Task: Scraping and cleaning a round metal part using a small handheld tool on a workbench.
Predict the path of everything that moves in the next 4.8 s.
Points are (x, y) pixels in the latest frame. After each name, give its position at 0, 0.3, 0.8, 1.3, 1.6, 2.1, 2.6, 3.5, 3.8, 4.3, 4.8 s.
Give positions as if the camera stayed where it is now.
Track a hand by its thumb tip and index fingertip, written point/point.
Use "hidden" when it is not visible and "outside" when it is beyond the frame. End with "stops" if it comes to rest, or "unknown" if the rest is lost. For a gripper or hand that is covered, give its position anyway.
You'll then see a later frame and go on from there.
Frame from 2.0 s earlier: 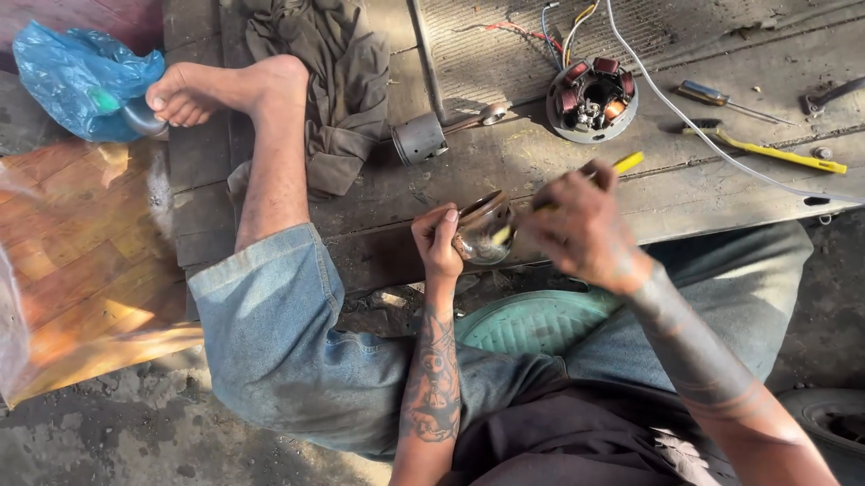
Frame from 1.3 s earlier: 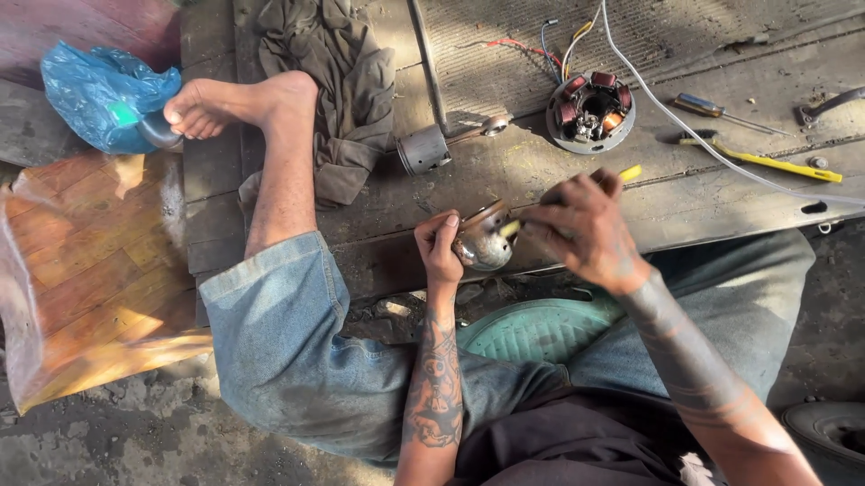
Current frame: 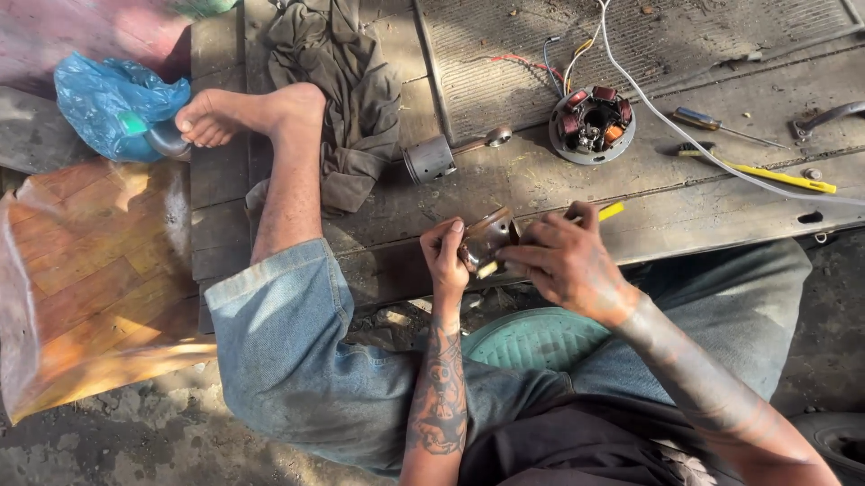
yellow-handled wire brush: (549, 240) (552, 234) (550, 232) (563, 209) (564, 199) (567, 195) (560, 191) (560, 196) (550, 193) (553, 194) (557, 192)
right hand: (509, 265)/(508, 260) (514, 259)/(510, 253) (519, 261)/(511, 250) (520, 229)/(520, 221) (527, 216)/(523, 208) (530, 212)/(528, 206) (524, 213)/(524, 204) (531, 212)/(529, 206) (508, 215)/(508, 214) (524, 212)/(522, 207) (532, 208)/(532, 203)

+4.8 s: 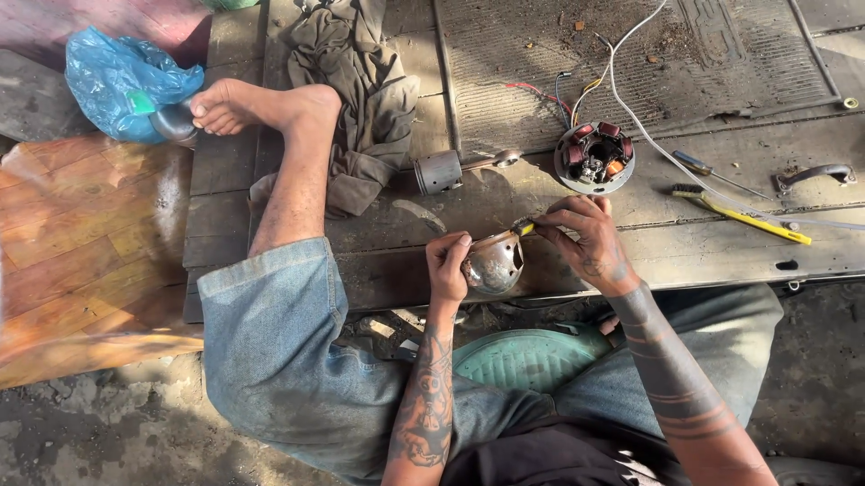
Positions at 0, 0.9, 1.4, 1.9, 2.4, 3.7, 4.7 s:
yellow-handled wire brush: (562, 216) (550, 223) (553, 224) (570, 220) (550, 218) stops
right hand: (537, 229)/(537, 225) (515, 234)/(513, 234) (525, 234)/(521, 233) (541, 228)/(536, 225) (514, 231)/(509, 228) (518, 232)/(515, 226) (507, 237)/(503, 234)

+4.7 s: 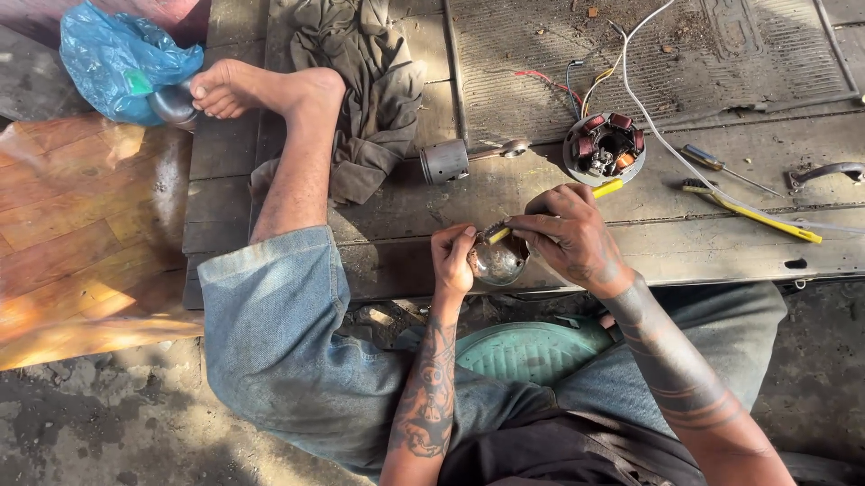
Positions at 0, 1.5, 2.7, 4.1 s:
yellow-handled wire brush: (553, 212) (569, 213) (575, 213) (561, 233)
right hand: (514, 229)/(510, 226) (538, 225)/(536, 219) (543, 223)/(541, 216) (528, 231)/(526, 225)

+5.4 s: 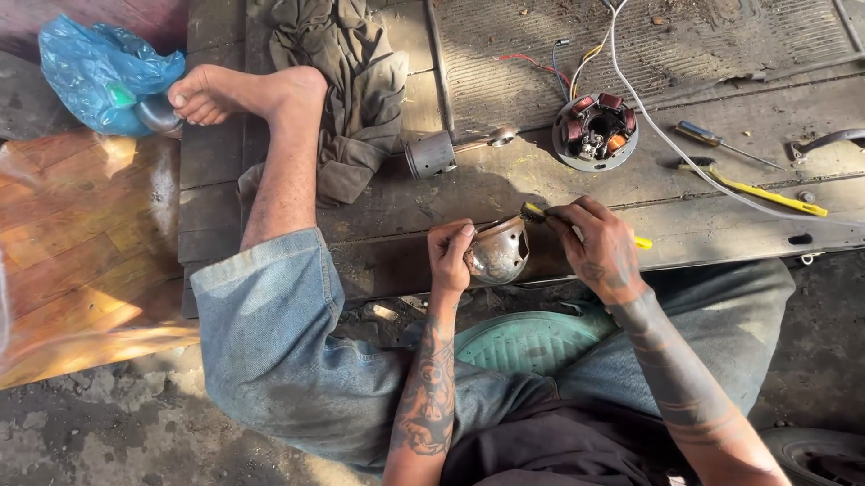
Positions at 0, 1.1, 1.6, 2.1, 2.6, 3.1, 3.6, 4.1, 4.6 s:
yellow-handled wire brush: (585, 227) (571, 213) (565, 215) (548, 226) (546, 217) (554, 211) (568, 200) stops
left hand: (473, 225)/(458, 255) (476, 227)/(469, 251) (472, 220)/(479, 256) (469, 229)/(468, 264) (447, 228)/(448, 265) (443, 232)/(454, 261) (466, 235)/(470, 258) (470, 234)/(470, 256) (486, 233)/(476, 258)
right hand: (552, 218)/(550, 215) (544, 221)/(542, 217) (532, 226)/(531, 218) (506, 238)/(507, 234) (505, 235)/(504, 232) (513, 227)/(512, 226) (527, 220)/(526, 219) (530, 213)/(528, 210) (529, 219)/(525, 218)

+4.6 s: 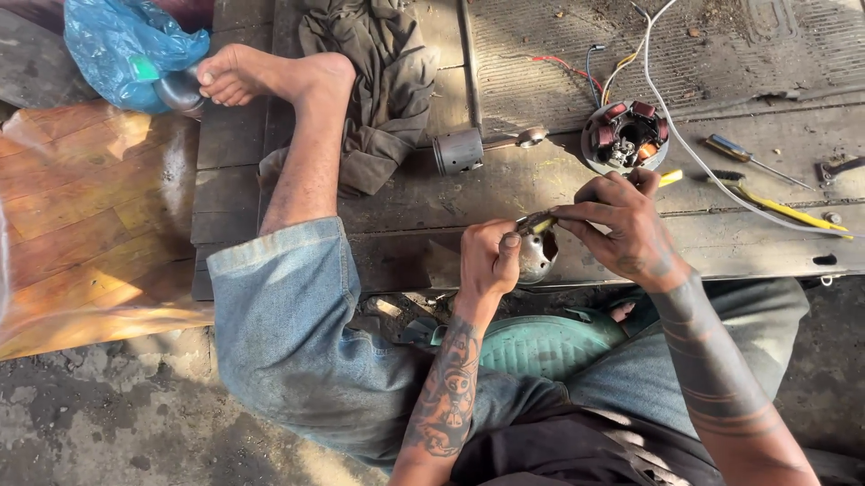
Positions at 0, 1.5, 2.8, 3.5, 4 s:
round shiny metal housing: (534, 251) (533, 255) (533, 251) (544, 268) (544, 266)
yellow-handled wire brush: (601, 203) (624, 206) (602, 207) (586, 237) (606, 222)
left hand: (516, 231)/(500, 256) (484, 245)/(495, 255) (499, 234)/(493, 256) (519, 242)/(511, 266) (512, 251)/(506, 262)
right hand: (561, 220)/(556, 218) (578, 222)/(579, 218) (565, 223)/(561, 222) (543, 259)/(544, 260) (557, 245)/(553, 236)

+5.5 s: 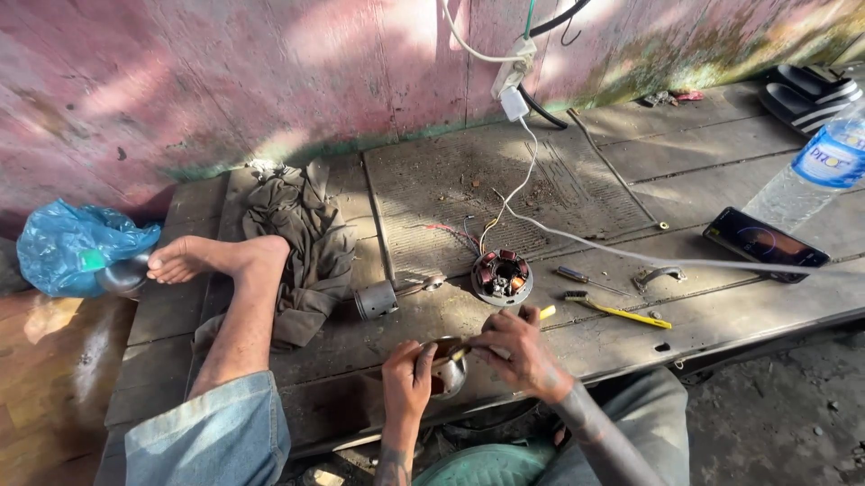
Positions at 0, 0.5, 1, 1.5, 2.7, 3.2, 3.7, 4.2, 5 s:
round shiny metal housing: (446, 369) (449, 368) (450, 373) (451, 376) (445, 369) (435, 375) (429, 382) (427, 374) (432, 375)
yellow-handled wire brush: (501, 335) (490, 337) (505, 332) (504, 337) (510, 326) (501, 343) (491, 347) (486, 357) (490, 340)
left hand: (431, 346)/(424, 368) (421, 334)/(421, 374) (415, 340)/(422, 375) (421, 344)/(428, 380) (413, 342)/(408, 377) (407, 331)/(418, 334) (399, 337)/(402, 373) (386, 326)/(392, 357) (399, 331)/(408, 358)
right hand: (473, 354)/(465, 346) (459, 358)/(462, 356) (479, 352)/(478, 351) (477, 353)/(477, 352) (484, 336)/(482, 335) (470, 356)/(472, 353) (463, 361)/(463, 361) (463, 370)/(461, 366) (463, 354)/(459, 348)

